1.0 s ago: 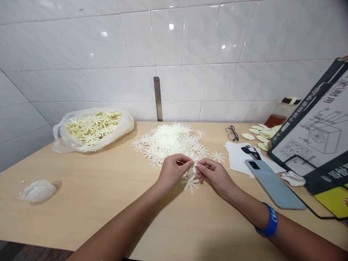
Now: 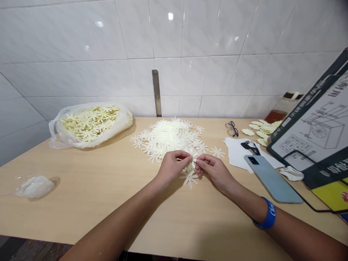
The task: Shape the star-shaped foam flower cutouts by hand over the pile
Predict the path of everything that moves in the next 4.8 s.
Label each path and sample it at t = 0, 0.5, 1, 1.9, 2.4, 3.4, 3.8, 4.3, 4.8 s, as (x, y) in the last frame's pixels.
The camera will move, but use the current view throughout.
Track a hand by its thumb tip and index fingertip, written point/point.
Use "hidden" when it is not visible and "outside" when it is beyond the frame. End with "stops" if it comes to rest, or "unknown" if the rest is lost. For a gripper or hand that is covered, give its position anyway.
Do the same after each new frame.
stack of cream flower cutouts: (194, 162) (194, 164) (193, 164) (193, 155) (192, 157) (193, 156) (191, 157) (197, 162) (197, 165)
left hand: (192, 158)/(192, 161) (195, 161)/(193, 164) (192, 163)/(194, 166) (172, 145)/(169, 144) (181, 151)/(181, 148) (171, 146)/(175, 147) (177, 148)/(181, 148) (194, 160)/(199, 158) (195, 162)/(199, 164)

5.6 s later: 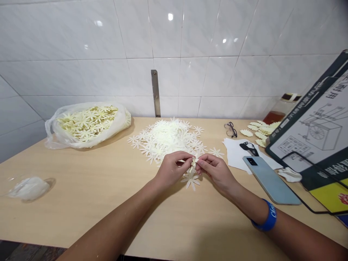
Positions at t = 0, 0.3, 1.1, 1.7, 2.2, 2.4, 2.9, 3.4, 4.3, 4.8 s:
stack of cream flower cutouts: (194, 164) (192, 163) (192, 163) (192, 166) (191, 156) (195, 150) (193, 154) (194, 165) (193, 156) (195, 160)
left hand: (192, 160)/(196, 162) (189, 159)/(190, 163) (192, 159)/(191, 163) (191, 165)/(193, 168) (175, 149)/(174, 147) (173, 149)/(176, 150) (179, 150)/(181, 146) (195, 163)/(198, 163) (174, 151)/(175, 146) (190, 158)/(193, 157)
right hand: (198, 160)/(198, 165) (194, 164)/(195, 167) (194, 162)/(194, 165) (195, 162)/(193, 165) (199, 157)/(199, 161) (203, 153)/(202, 157) (202, 155)/(202, 159) (197, 160)/(196, 165) (200, 155)/(200, 160) (199, 157)/(200, 163)

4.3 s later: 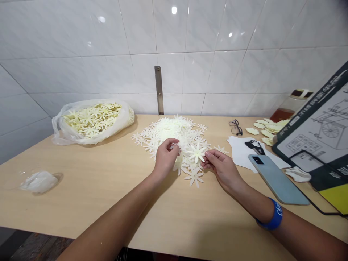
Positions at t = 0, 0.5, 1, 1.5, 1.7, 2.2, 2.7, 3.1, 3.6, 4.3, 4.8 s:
stack of cream flower cutouts: (197, 153) (199, 158) (199, 161) (200, 160) (200, 160) (199, 161) (198, 159) (198, 160) (196, 164) (192, 159) (195, 158)
left hand: (177, 148)/(179, 143) (195, 155)/(197, 155) (199, 161)/(200, 161) (198, 159)/(201, 163) (196, 159)/(200, 162) (196, 159)/(199, 161) (195, 157)/(198, 159) (197, 159)/(197, 161) (196, 160)/(193, 162) (176, 147)/(180, 146) (170, 149)/(179, 148)
right hand: (205, 153)/(204, 158) (204, 154)/(204, 161) (202, 157)/(202, 162) (202, 157)/(202, 163) (204, 157)/(203, 161) (204, 157)/(203, 161) (202, 157)/(202, 161) (201, 158)/(200, 161) (199, 160)/(198, 163) (200, 157)/(198, 158) (200, 159)/(203, 155)

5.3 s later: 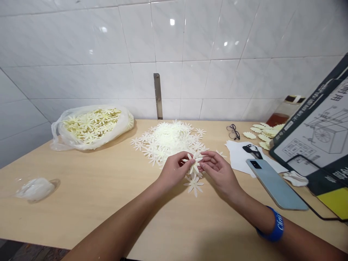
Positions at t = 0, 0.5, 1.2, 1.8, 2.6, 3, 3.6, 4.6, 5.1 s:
stack of cream flower cutouts: (195, 162) (193, 164) (194, 162) (195, 159) (195, 160) (197, 164) (196, 159) (207, 151) (210, 148)
thin white flower cutout: hidden hidden (176, 149) (171, 154) hidden hidden hidden hidden hidden
thin white flower cutout: hidden hidden hidden hidden hidden hidden (179, 152) (189, 159) hidden
left hand: (194, 159)/(194, 161) (193, 163)/(194, 157) (178, 146)/(178, 148) (172, 144)/(178, 149) (187, 156)/(191, 155) (195, 164)/(199, 165) (179, 150)/(177, 150) (188, 157)/(190, 158) (183, 156)/(190, 156)
right hand: (200, 163)/(201, 157) (194, 167)/(197, 177) (198, 162)/(199, 173) (199, 161)/(200, 171) (200, 161)/(201, 171) (198, 165)/(199, 175) (200, 162)/(200, 172) (210, 154)/(207, 159) (212, 153)/(211, 157)

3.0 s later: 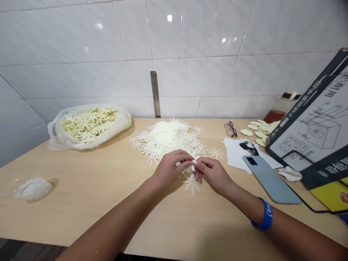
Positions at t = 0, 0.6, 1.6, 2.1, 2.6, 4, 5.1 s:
stack of cream flower cutouts: (194, 162) (193, 157) (204, 149) (207, 146) (203, 148) (195, 162) (192, 155)
thin white flower cutout: hidden (176, 149) (186, 156) hidden hidden hidden hidden
left hand: (192, 161)/(195, 163) (176, 148)/(174, 148) (185, 155)/(187, 156) (180, 154)/(187, 153) (190, 158)/(193, 162) (192, 162)/(196, 163) (179, 148)/(177, 146)
right hand: (195, 163)/(196, 172) (197, 159)/(197, 169) (207, 151)/(204, 156) (208, 151)/(208, 154) (206, 152)/(204, 155) (195, 162)/(194, 170) (198, 158)/(197, 166)

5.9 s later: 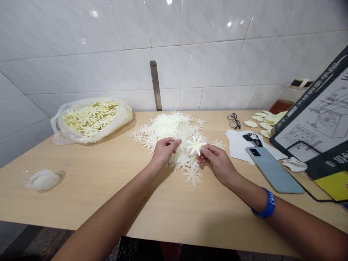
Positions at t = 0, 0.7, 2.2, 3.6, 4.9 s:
stack of cream flower cutouts: (196, 145) (201, 141) (195, 148) (196, 154) (195, 150)
left hand: (182, 140)/(176, 149) (184, 143)/(179, 147) (176, 138)/(175, 140) (195, 154)/(198, 153) (174, 138)/(172, 140)

